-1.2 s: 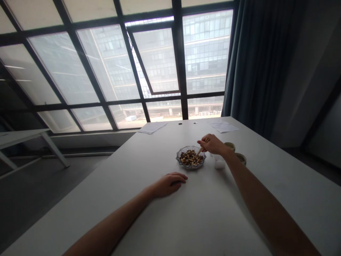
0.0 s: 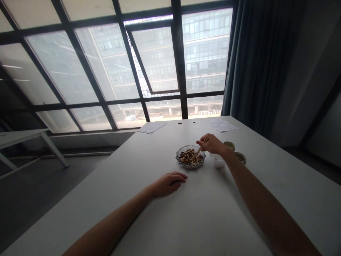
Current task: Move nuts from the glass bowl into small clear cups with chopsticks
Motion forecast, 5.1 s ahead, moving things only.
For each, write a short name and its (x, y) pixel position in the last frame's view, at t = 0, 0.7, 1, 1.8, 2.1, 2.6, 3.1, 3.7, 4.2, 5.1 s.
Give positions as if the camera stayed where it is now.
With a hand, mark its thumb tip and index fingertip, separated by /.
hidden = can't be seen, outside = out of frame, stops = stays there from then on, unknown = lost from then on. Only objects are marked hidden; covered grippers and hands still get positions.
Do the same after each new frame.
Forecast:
wooden chopsticks: (201, 146) (201, 146) (201, 146) (220, 135) (231, 136) (208, 140) (201, 145) (215, 137) (229, 132) (202, 147)
right hand: (195, 143)/(201, 148) (195, 143)/(201, 148) (195, 143)/(200, 148) (213, 129)/(217, 136) (226, 126)/(229, 132) (202, 134)/(206, 140) (195, 141)/(199, 147) (209, 131)/(213, 136) (226, 123)/(227, 128) (195, 142)/(201, 148)

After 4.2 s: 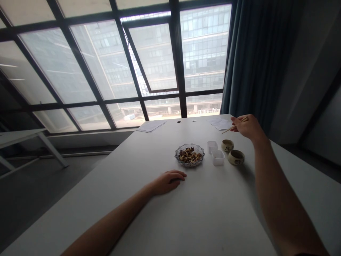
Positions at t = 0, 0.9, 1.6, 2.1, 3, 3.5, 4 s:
wooden chopsticks: (233, 127) (205, 143) (216, 133) (234, 130) (204, 143) (206, 139) hidden
right hand: (229, 118)/(231, 124) (198, 139)/(204, 144) (212, 127)/(215, 134) (230, 121)/(231, 126) (199, 136)/(203, 143) (200, 133)/(205, 140) unknown

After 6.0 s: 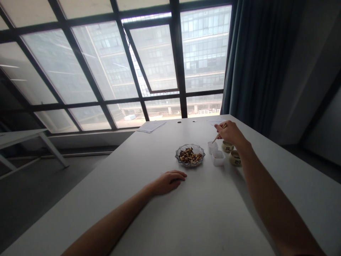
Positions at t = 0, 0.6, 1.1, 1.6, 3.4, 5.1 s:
wooden chopsticks: (219, 134) (202, 144) (209, 137) (219, 134) hidden (216, 132)
right hand: (212, 126)/(217, 133) (197, 137)/(200, 144) (206, 127)/(208, 135) (215, 123)/(217, 130) unknown

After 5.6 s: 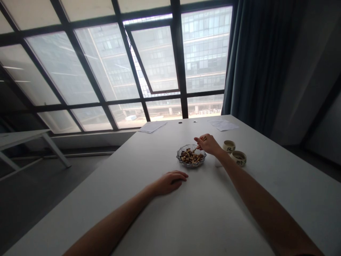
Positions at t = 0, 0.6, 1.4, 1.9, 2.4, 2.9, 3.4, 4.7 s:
wooden chopsticks: (199, 146) (217, 140) (221, 142) (214, 139) (201, 147) (200, 148) (200, 147) (208, 139)
right hand: (193, 138)/(197, 145) (210, 129)/(215, 137) (211, 131)/(218, 136) (206, 130)/(211, 138) (194, 139)/(199, 145) (193, 141)/(198, 149) (195, 141)/(197, 147) (202, 133)/(205, 139)

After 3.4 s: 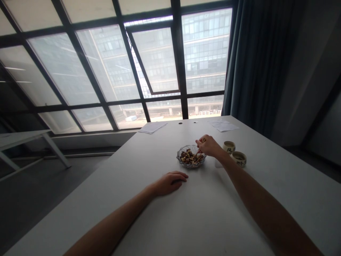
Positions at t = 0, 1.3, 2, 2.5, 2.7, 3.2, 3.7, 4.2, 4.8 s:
wooden chopsticks: (200, 148) (208, 140) (218, 133) (200, 146) (200, 147) (200, 147) (210, 139) (231, 137) (229, 133)
right hand: (195, 141)/(198, 148) (202, 134)/(205, 140) (216, 125)/(217, 130) (195, 139)/(199, 144) (192, 141)/(198, 145) (193, 141)/(198, 147) (206, 132)/(208, 137) (229, 128)/(231, 132) (226, 125)/(227, 129)

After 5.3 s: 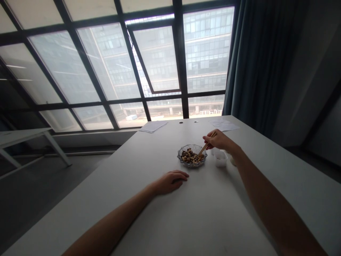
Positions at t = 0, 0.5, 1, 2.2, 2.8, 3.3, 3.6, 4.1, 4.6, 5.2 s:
wooden chopsticks: (207, 144) (206, 144) (206, 146) (221, 137) (221, 136) (221, 136) (222, 141) (210, 141) (205, 147) (221, 141)
small brown nut: hidden hidden hidden (213, 145) (212, 146) (212, 146) (214, 156) hidden hidden hidden
right hand: (201, 138)/(205, 143) (201, 136)/(205, 143) (199, 139)/(205, 145) (218, 128)/(220, 131) (216, 128)/(219, 131) (216, 128)/(220, 131) (214, 131)/(220, 136) (203, 134)/(207, 140) (198, 140)/(203, 147) (213, 133)/(219, 139)

